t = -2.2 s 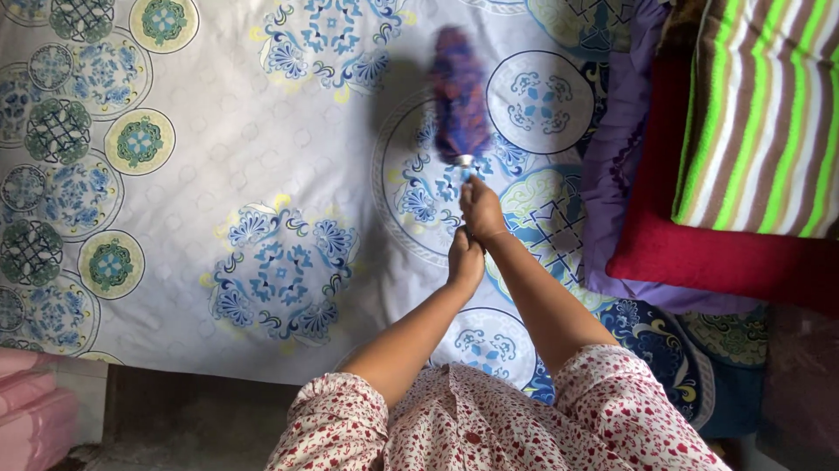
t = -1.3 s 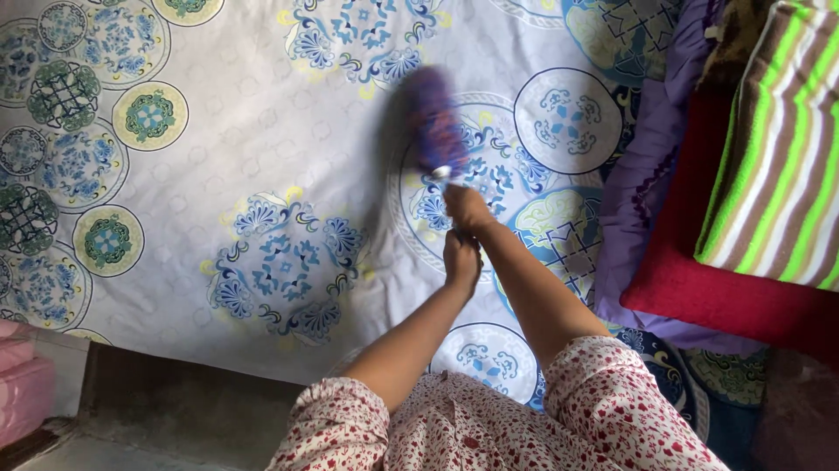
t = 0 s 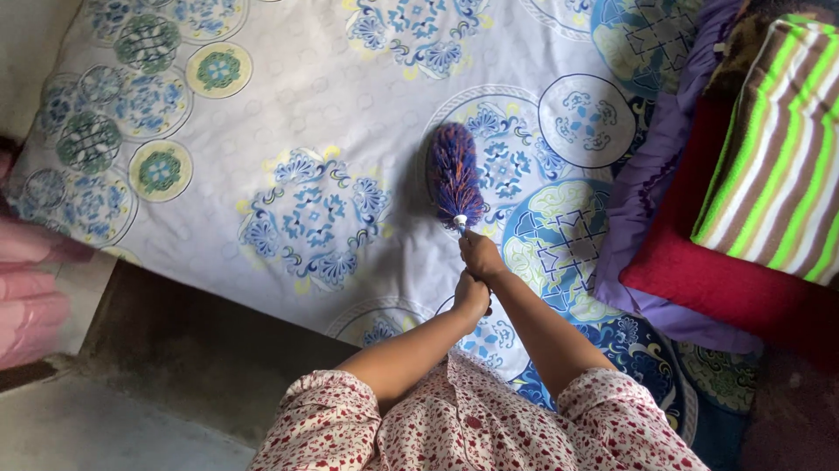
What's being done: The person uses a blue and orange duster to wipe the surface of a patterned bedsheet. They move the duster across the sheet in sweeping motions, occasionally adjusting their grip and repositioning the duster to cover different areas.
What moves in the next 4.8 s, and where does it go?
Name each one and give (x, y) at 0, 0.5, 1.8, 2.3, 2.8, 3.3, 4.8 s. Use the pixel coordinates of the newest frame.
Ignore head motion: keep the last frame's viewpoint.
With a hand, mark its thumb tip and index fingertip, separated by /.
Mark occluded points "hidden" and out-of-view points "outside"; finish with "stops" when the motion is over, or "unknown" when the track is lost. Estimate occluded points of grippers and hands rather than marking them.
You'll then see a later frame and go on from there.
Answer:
blue and orange duster: (456, 181) (470, 195) (447, 187) (465, 186) (473, 177) (500, 165) (446, 155)
left hand: (483, 280)/(486, 278) (470, 292)/(471, 285) (430, 280)/(435, 279) (434, 272)/(438, 274) (438, 264)/(444, 264) (449, 260)/(454, 260) (438, 249)/(439, 250)
right hand: (462, 237)/(463, 232) (461, 247)/(462, 248) (433, 235)/(432, 237) (439, 228)/(437, 235) (447, 221)/(446, 226) (464, 214)/(462, 215) (435, 211)/(434, 212)

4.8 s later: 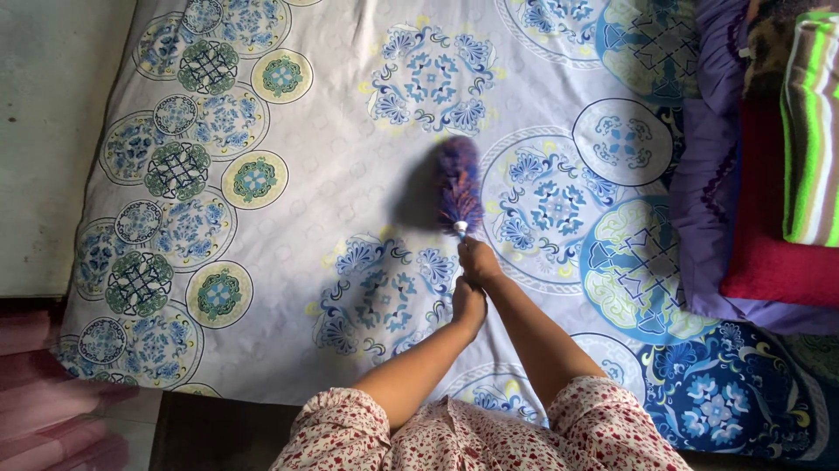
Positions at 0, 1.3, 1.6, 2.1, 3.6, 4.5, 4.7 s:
blue and orange duster: (458, 188) (440, 203) (479, 200) (485, 191) (472, 197) (509, 181) (486, 197)
left hand: (477, 284)/(477, 284) (483, 298)/(477, 293) (487, 301)/(483, 299) (494, 309)/(486, 301) (495, 295)/(494, 292) stops
right hand: (461, 243)/(460, 244) (454, 258)/(455, 253) (465, 255)/(467, 250) (475, 255)/(476, 251) (473, 251)/(476, 247) (490, 242)/(490, 239) (477, 251)/(477, 249)

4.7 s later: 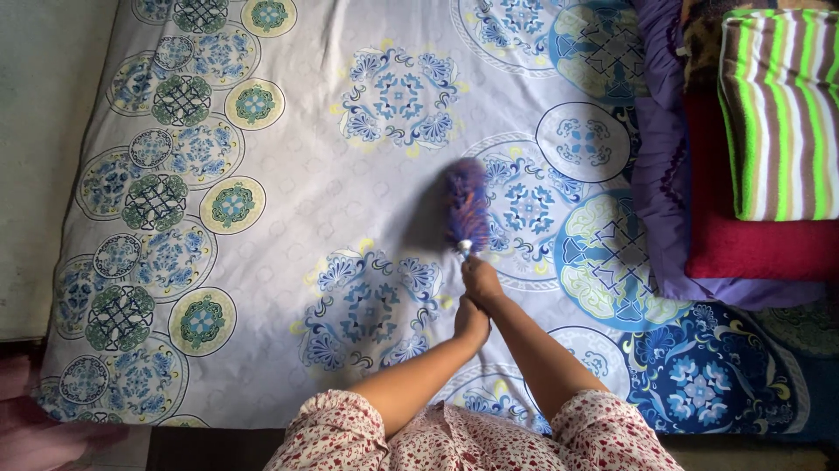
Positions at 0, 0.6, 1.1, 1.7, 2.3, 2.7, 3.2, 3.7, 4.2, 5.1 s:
blue and orange duster: (465, 209) (463, 209) (471, 205) (475, 206) (480, 208) (471, 206) (470, 206) (465, 209) (471, 212) (494, 203)
right hand: (462, 261)/(463, 260) (461, 259)/(461, 257) (465, 254)/(466, 252) (466, 256)/(468, 256) (471, 257)/(471, 258) (468, 259)/(470, 256) (468, 259)/(468, 259) (465, 263)/(466, 261) (468, 262)/(467, 263) (481, 255)/(481, 252)

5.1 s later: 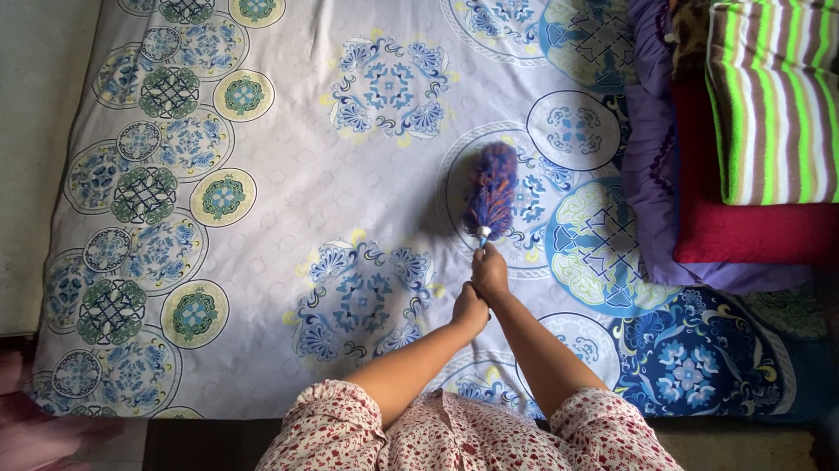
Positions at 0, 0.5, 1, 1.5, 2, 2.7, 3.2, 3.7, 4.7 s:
blue and orange duster: (492, 196) (488, 192) (468, 202) (462, 206) (484, 209) (483, 214) (493, 217) (505, 217) (517, 215)
left hand: (482, 298)/(481, 294) (482, 296)/(481, 293) (482, 301)/(479, 296) (486, 313)/(480, 304) (488, 312)/(484, 306) (488, 317)/(484, 310) (489, 316)/(487, 308) stops
right hand: (478, 249)/(479, 247) (478, 249)/(479, 247) (468, 255)/(468, 253) (467, 260)/(466, 258) (479, 259)/(479, 258) (481, 265)/(479, 263) (482, 266)/(479, 269) (491, 264)/(488, 263) (495, 262)/(491, 262)

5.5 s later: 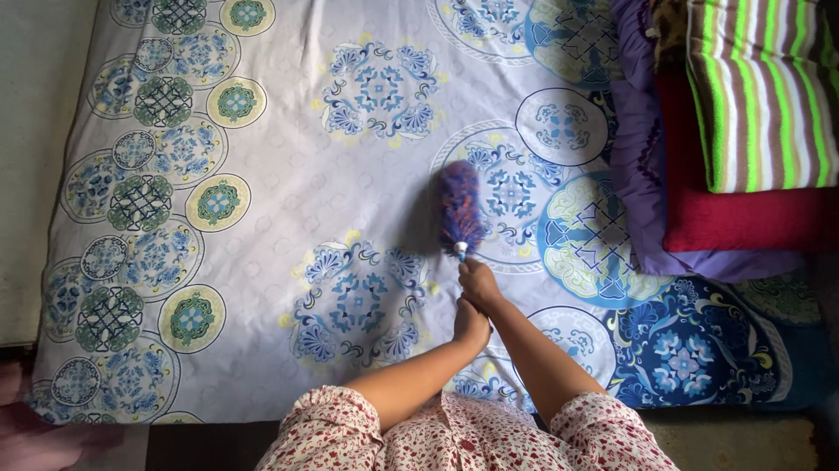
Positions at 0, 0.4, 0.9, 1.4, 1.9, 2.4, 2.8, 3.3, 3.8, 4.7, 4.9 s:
blue and orange duster: (460, 213) (495, 187) (458, 193) (415, 216) (413, 184) (445, 156) (447, 147) (403, 156) (377, 162) (401, 133) (406, 136)
left hand: (481, 305)/(477, 297) (483, 308)/(476, 301) (440, 296)/(415, 283) (419, 251)/(370, 246) (420, 237)/(369, 243) (423, 234)/(371, 244) (422, 234)/(370, 245) (420, 236)/(369, 248) stops
right hand: (462, 262)/(460, 261) (481, 254)/(483, 248) (479, 264)/(476, 258) (459, 276)/(456, 270) (442, 251)/(438, 248) (452, 215)/(447, 214) (456, 206)/(452, 204) (440, 210)/(436, 211) (418, 205)/(412, 200) (422, 180)/(421, 184) (422, 188)/(422, 184)

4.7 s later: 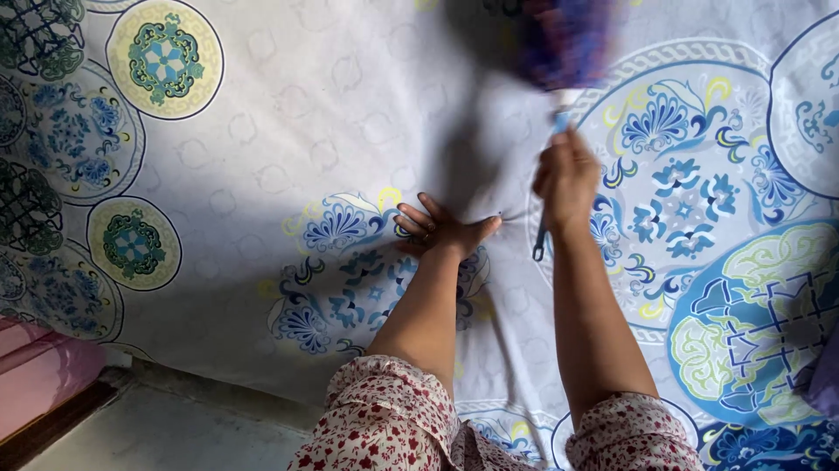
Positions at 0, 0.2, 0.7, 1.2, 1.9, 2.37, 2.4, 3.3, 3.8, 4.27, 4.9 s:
blue and orange duster: (569, 29) (570, 34) (480, 13) (466, 23) (374, 81) (451, 69) (420, 79) (364, 111) (337, 101) (458, 24) (546, 82)
left hand: (496, 216)/(421, 195) (494, 213)/(420, 193) (500, 222)/(424, 194) (498, 223)/(424, 200) (491, 224)/(421, 204) (500, 213)/(432, 194) (500, 207)/(434, 192) (401, 210)/(326, 199) (401, 214)/(327, 206) (403, 216)/(339, 211) (409, 227)/(340, 226)
right hand: (554, 136)/(546, 141) (543, 143)/(545, 130) (479, 100)/(483, 82) (507, 146)/(501, 142) (479, 180)/(472, 181) (497, 190)/(497, 167) (493, 194)/(492, 173) (462, 212)/(456, 215) (414, 197)/(411, 181) (460, 132)/(459, 126) (497, 197)/(489, 196)

